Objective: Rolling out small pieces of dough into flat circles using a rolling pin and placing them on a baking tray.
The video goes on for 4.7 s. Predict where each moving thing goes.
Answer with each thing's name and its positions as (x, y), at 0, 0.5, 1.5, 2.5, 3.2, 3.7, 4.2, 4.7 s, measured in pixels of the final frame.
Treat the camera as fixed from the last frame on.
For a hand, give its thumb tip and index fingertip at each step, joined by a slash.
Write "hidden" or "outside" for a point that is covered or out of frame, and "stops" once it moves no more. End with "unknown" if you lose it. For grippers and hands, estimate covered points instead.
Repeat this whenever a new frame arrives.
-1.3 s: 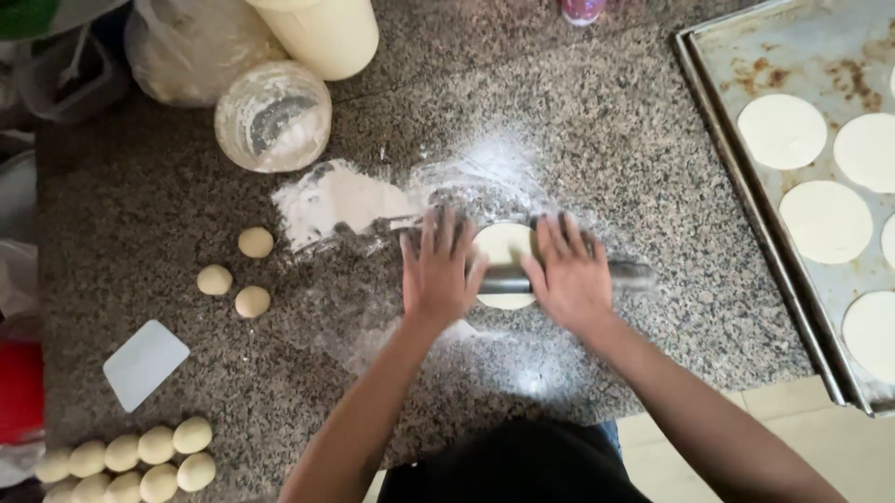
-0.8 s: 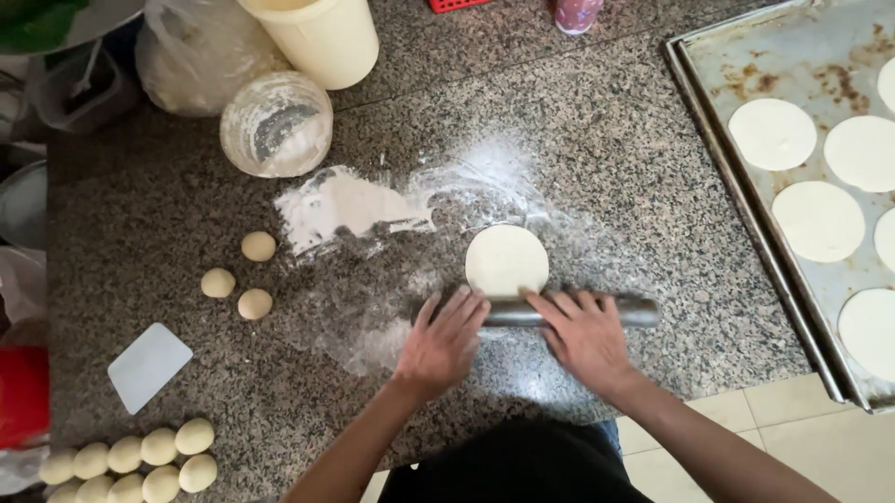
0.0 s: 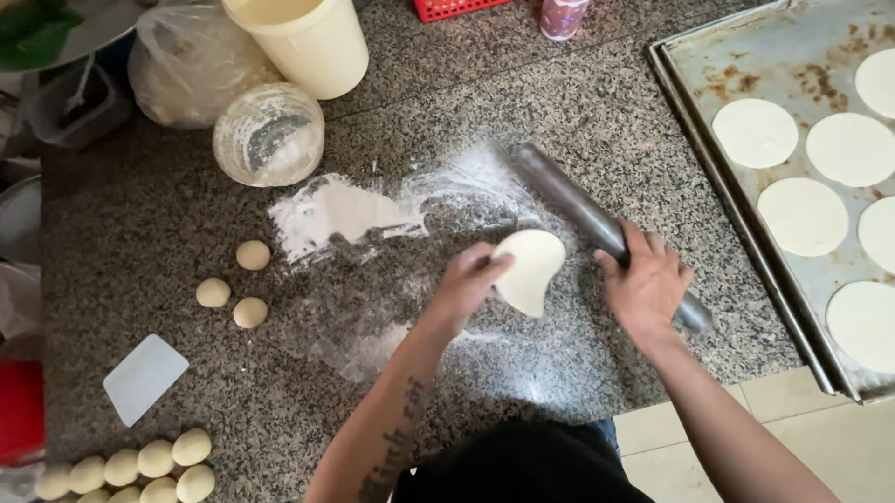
dark metal rolling pin: (608, 236) (524, 301) (521, 283) (601, 226) (508, 265) (530, 302) (607, 248) (535, 268)
flat dough circle: (527, 270) (497, 265) (494, 262) (523, 270) (487, 264) (494, 266) (500, 272) (484, 265)
left hand: (515, 264)/(508, 261) (470, 296)/(454, 265) (474, 283)/(463, 252) (504, 263)/(501, 264) (456, 221)/(429, 184) (460, 316)/(459, 282) (499, 254)/(480, 250) (446, 289)/(430, 251)
right hand: (596, 256)/(615, 224) (515, 300)/(515, 267) (507, 276)/(522, 232) (595, 252)/(614, 220) (500, 226)/(517, 189) (535, 317)/(526, 286) (596, 272)/(616, 239) (529, 287)/(529, 253)

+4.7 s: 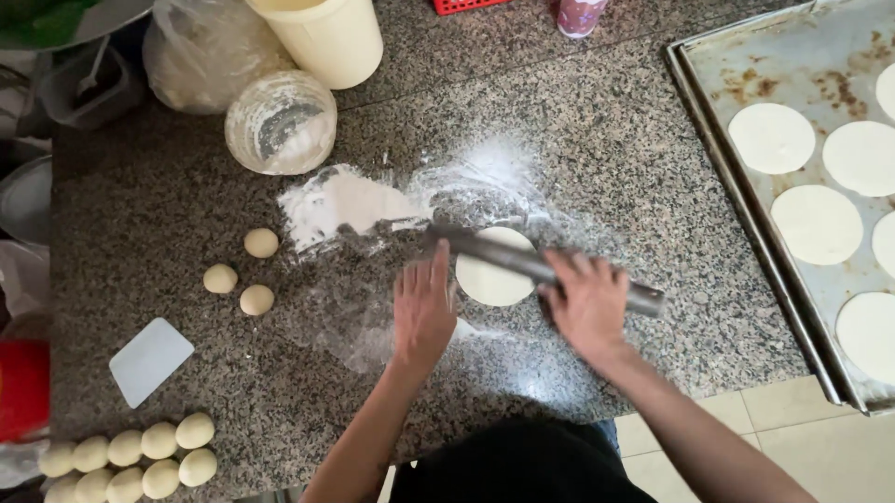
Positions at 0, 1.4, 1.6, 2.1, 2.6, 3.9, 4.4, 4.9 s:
dark metal rolling pin: (545, 268) (523, 306) (484, 283) (434, 249) (427, 224) stops
flat dough circle: (495, 267) (495, 267) (495, 267) (501, 274) (525, 286) (798, 171) (835, 73) (845, 66)
left hand: (456, 286)/(442, 247) (476, 315)/(487, 289) (455, 304)/(461, 282) (436, 279)/(423, 244) (523, 277)/(520, 269) (802, 144)/(778, 142) (816, 64)/(804, 54) (805, 62)/(801, 40)
right hand: (542, 288)/(543, 253) (534, 300)/(538, 262) (551, 272)/(565, 238) (516, 249)/(523, 237) (550, 271)/(554, 258) (809, 164)/(788, 177) (875, 66)/(852, 87) (889, 78)/(876, 91)

